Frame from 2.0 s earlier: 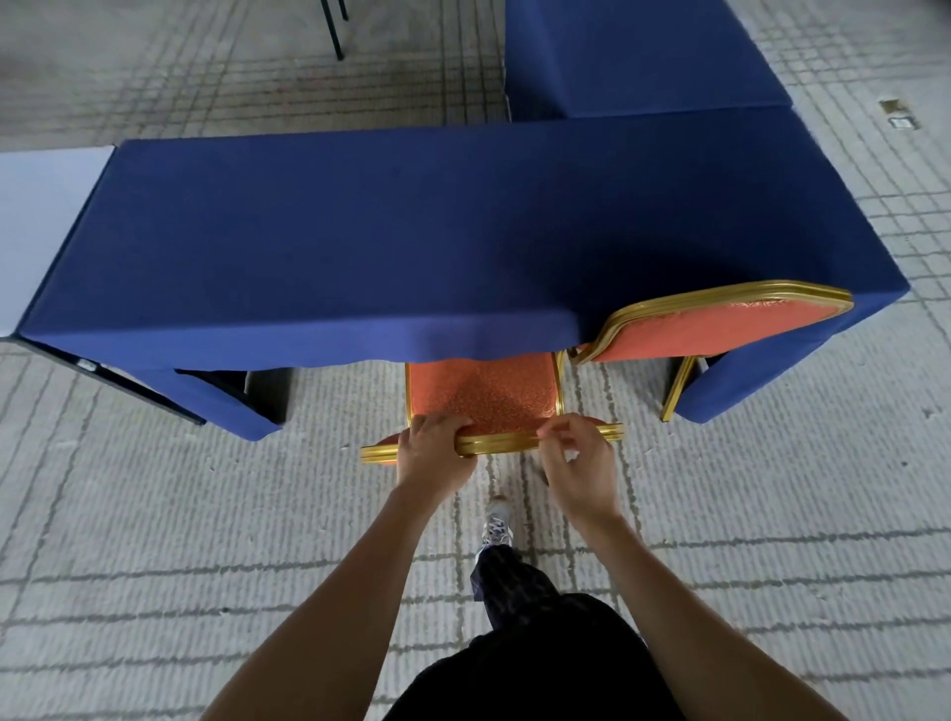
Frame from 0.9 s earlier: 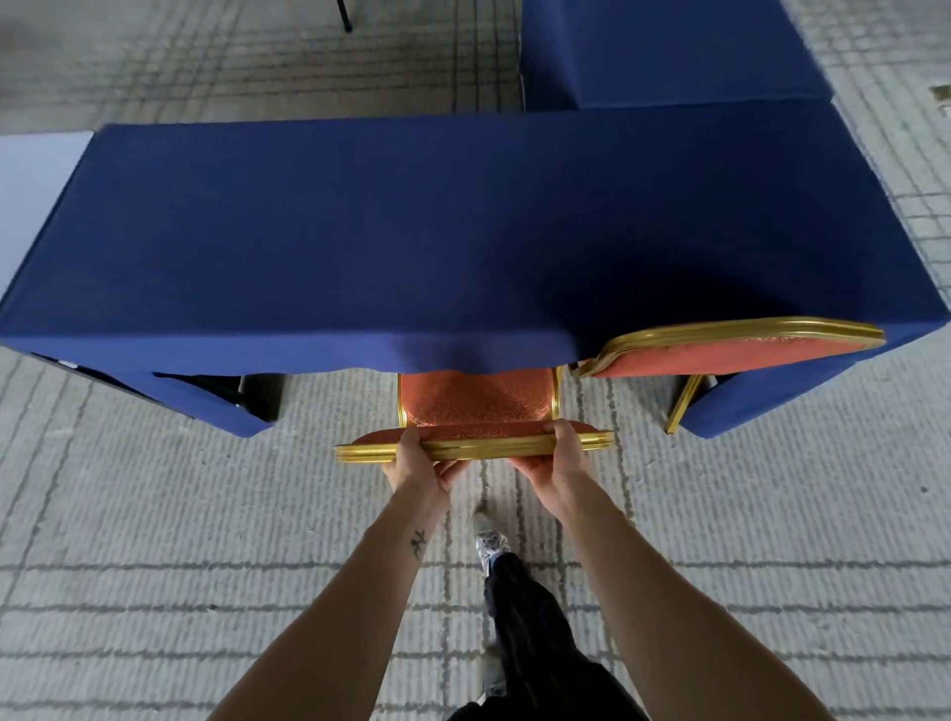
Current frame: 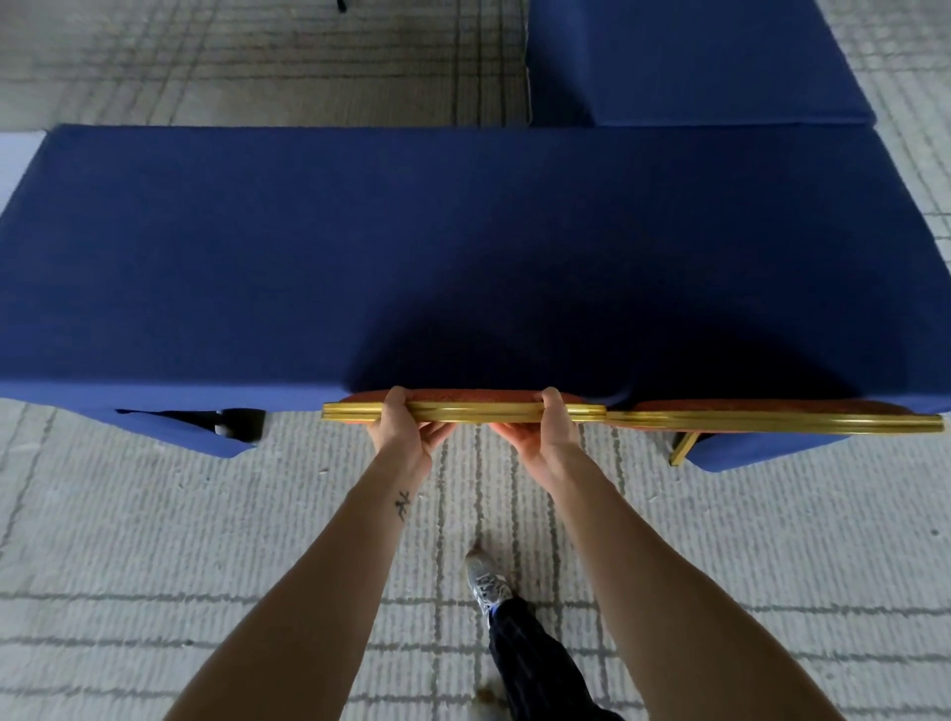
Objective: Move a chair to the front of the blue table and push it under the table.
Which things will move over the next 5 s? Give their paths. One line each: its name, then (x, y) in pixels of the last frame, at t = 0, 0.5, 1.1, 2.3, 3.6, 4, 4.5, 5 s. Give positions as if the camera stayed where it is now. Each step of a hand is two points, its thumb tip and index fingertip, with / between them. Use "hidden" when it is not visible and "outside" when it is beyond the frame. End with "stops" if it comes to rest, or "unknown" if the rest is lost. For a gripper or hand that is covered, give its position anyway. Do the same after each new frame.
left hand: (417, 393)/(411, 400) (352, 396)/(397, 423) outside unknown
right hand: (527, 394)/(517, 401) (448, 401)/(434, 438) (38, 650)/(38, 678) unknown

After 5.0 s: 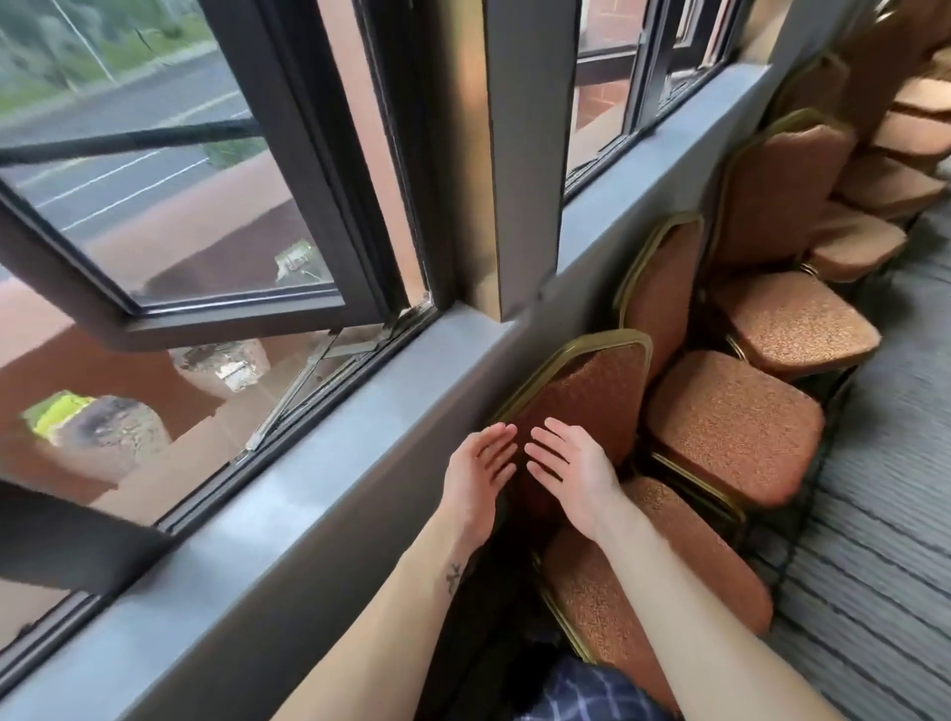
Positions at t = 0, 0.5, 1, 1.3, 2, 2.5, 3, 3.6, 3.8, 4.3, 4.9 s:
orange chair with gold frame: (609, 476) (609, 476) (603, 474) (622, 500) (676, 594) (684, 605) (701, 627) (763, 639) (797, 690) outside outside
left hand: (487, 435)/(509, 424) (526, 378)/(539, 367) (527, 372)/(540, 363) (547, 374)/(558, 374) (710, 448)/(797, 453) (851, 505)/(908, 522) (915, 559)/(947, 557) outside outside outside outside
right hand: (561, 428)/(544, 421) (554, 369)/(560, 361) (547, 357)/(553, 370) (576, 370)/(589, 386) (711, 460)/(705, 486) (821, 517)/(820, 551) (889, 577)/(925, 609) outside outside outside outside

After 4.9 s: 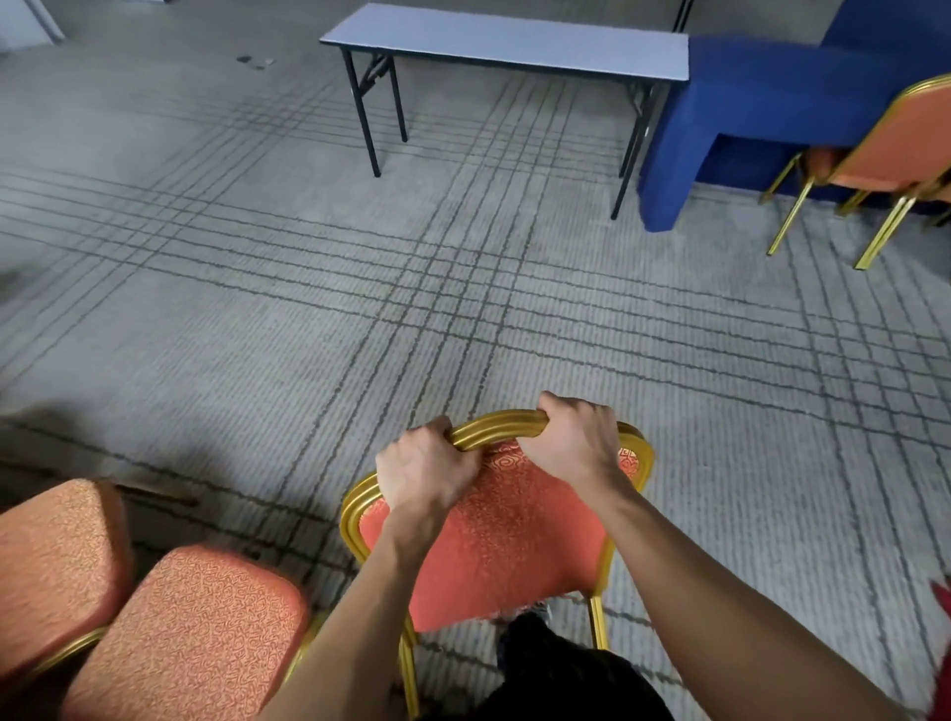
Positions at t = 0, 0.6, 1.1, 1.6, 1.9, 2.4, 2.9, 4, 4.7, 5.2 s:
orange chair with gold frame: (498, 538) (567, 371) (599, 256) (682, 192) (717, 159) (747, 111) (814, 75) (850, 25) (861, 10) (841, 32)
left hand: (472, 440)/(450, 450) (542, 299)/(526, 297) (599, 203)/(582, 196) (685, 150)/(668, 142) (713, 126)/(700, 117) (753, 82)/(738, 77) (816, 48)/(805, 38) (843, 11)/(837, 3) outside (836, 19)/(830, 18)
right hand: (529, 435)/(552, 431) (586, 306)/(610, 302) (638, 209)/(658, 211) (720, 153)/(739, 156) (750, 134)/(771, 127) (788, 82)/(800, 90) (846, 55)/(861, 52) (876, 9)/(887, 7) (876, 1)/outside (852, 19)/(863, 16)

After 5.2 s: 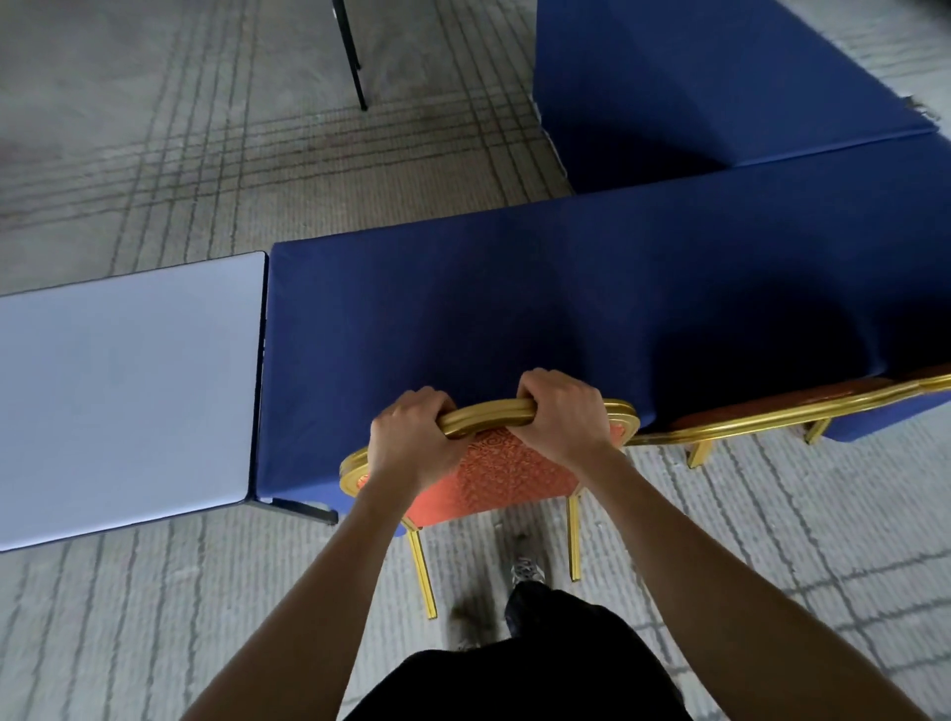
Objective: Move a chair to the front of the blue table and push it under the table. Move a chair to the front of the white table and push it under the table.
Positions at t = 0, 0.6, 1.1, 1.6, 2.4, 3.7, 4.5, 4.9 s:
orange chair with gold frame: (490, 473) (504, 599) (542, 675) (540, 672) (510, 545) (503, 463) stops
left hand: (467, 424)/(451, 421) (526, 635)/(508, 592) outside/(510, 692) outside (482, 568)/(491, 561) (450, 504)/(483, 512) outside unknown
right hand: (506, 412)/(527, 410) (524, 622)/(529, 579) (552, 718)/(550, 665) (618, 712)/(595, 710) (564, 551)/(555, 544) (530, 502)/(518, 500) outside unknown

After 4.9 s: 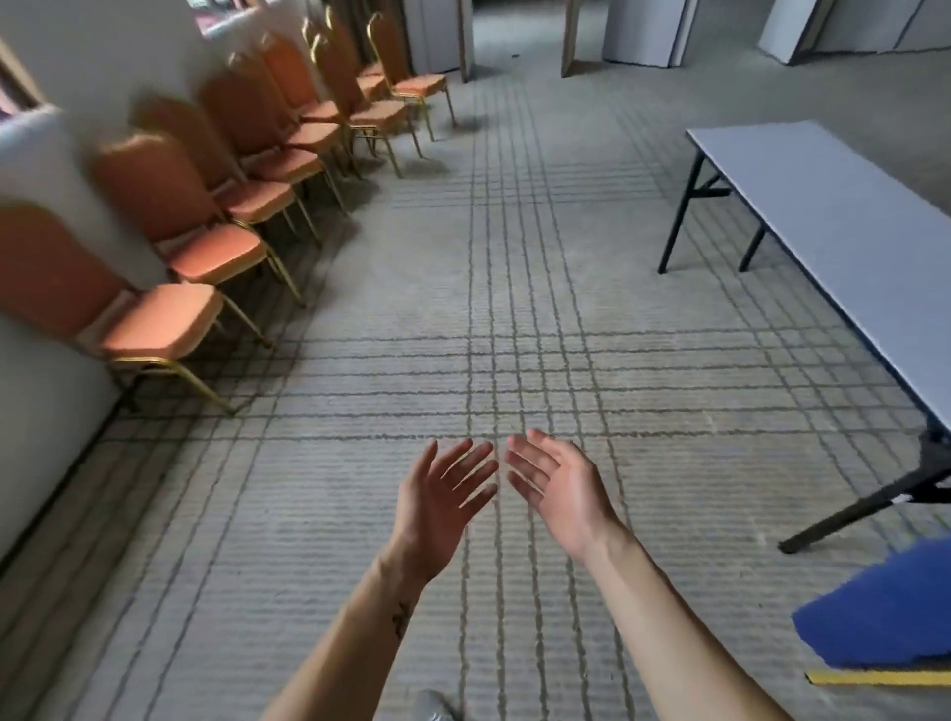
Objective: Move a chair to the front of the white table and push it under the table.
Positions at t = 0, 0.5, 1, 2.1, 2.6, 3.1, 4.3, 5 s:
orange chair with gold frame: (111, 305) (111, 305) (111, 305) (111, 305) (111, 305) (111, 305) (110, 301) (139, 298)
left hand: (439, 443)/(473, 447) (218, 398)/(263, 392) (105, 318)/(144, 314) outside outside outside outside outside
right hand: (540, 440)/(523, 433) (325, 364)/(312, 367) (195, 283)/(180, 291) outside outside outside outside outside

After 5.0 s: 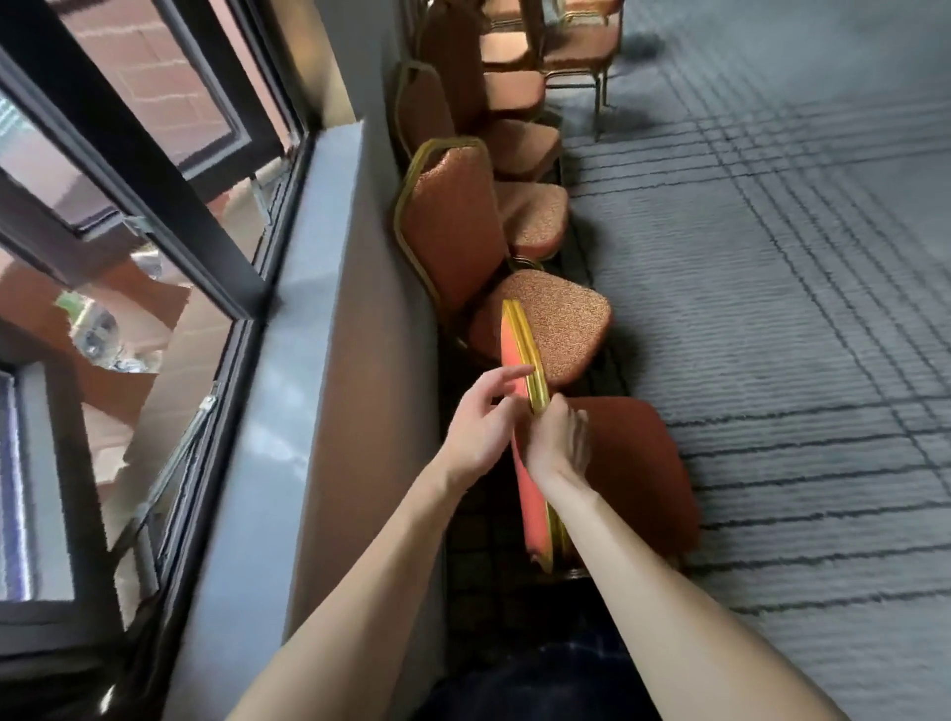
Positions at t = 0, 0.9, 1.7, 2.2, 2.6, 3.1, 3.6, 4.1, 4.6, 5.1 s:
orange chair with gold frame: (562, 461) (590, 484) (624, 481) (628, 485) (632, 498) (633, 511) (716, 534) (843, 539) outside outside
left hand: (515, 405)/(536, 377) (657, 377)/(677, 357) (710, 371)/(696, 357) (715, 354)/(691, 343) (695, 361)/(670, 357) (705, 385)/(677, 376) (947, 413)/(906, 388) outside outside outside
right hand: (523, 397)/(540, 414) (673, 394)/(676, 418) (745, 376)/(761, 397) (747, 379)/(770, 387) (766, 406)/(774, 415) (768, 425)/(784, 443) outside outside outside outside

